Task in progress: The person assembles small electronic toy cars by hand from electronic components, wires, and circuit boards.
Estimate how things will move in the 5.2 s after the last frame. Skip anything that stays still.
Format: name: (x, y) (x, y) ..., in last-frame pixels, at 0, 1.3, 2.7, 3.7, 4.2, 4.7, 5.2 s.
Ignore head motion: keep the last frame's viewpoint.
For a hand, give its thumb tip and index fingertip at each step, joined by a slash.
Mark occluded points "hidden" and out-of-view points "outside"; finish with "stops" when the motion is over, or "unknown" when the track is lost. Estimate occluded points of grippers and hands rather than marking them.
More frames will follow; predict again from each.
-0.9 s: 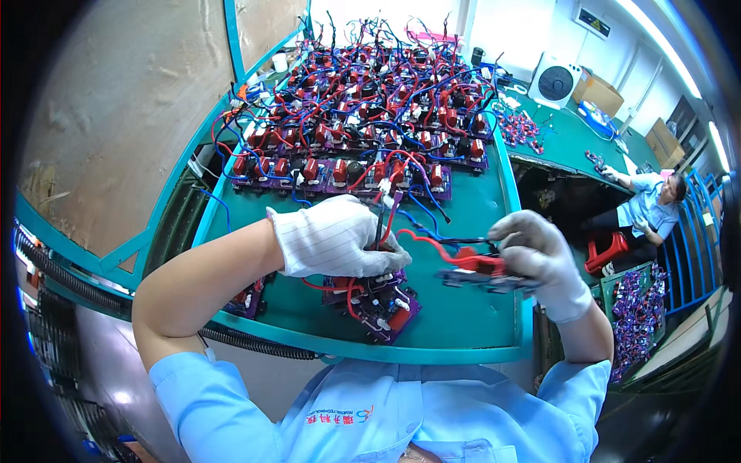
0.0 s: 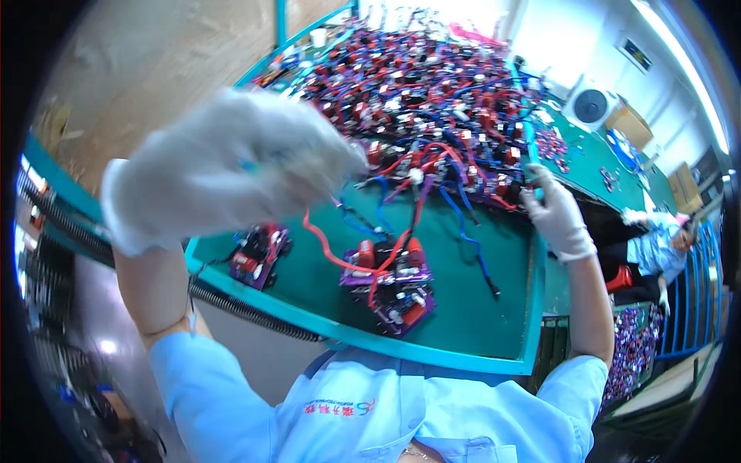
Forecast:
purple circuit board with wires: (259, 255) (268, 237) (267, 177) (265, 170) (272, 164) (267, 160) (260, 167)
purple circuit board with wires: (384, 263) (370, 267) (443, 166) (290, 204) (294, 186) (284, 176) (283, 203)
left hand: (336, 181)/(349, 165) (261, 205)/(255, 188) (278, 169)/(243, 157) (265, 157)/(259, 151) (264, 154)/(266, 158) (273, 152)/(260, 154) (226, 110)/(256, 131)
right hand: (532, 192)/(536, 166) (406, 247)/(404, 223) (447, 191)/(468, 132) (316, 212)/(319, 171) (317, 201)/(326, 164) (323, 186)/(316, 145) (315, 211)/(303, 171)

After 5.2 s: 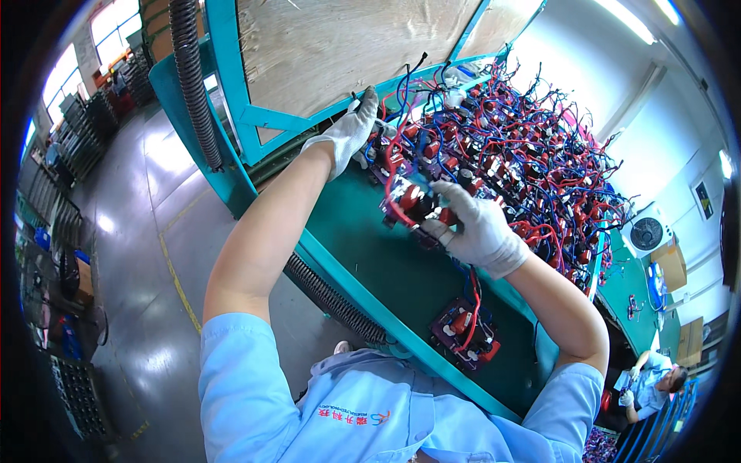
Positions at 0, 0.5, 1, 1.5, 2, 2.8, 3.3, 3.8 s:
purple circuit board with wires: (417, 206) (496, 134) (425, 191) (424, 194) (429, 198) stops
purple circuit board with wires: (465, 333) (465, 333) (465, 333) (465, 333) (465, 333) (473, 240) stops
left hand: (385, 90)/(388, 122) (376, 96)/(369, 106) (388, 103)/(376, 117) (404, 154)/(401, 141) (399, 163)/(389, 122) (385, 171)/(384, 122) (363, 169)/(350, 160) (375, 178)/(353, 162)
right hand: (429, 225)/(437, 186) (503, 137)/(488, 120) (431, 209)/(456, 199) (428, 213)/(455, 202) (490, 342)/(522, 306) (473, 253)/(500, 253) (495, 287)/(521, 272) (511, 302)/(522, 289)

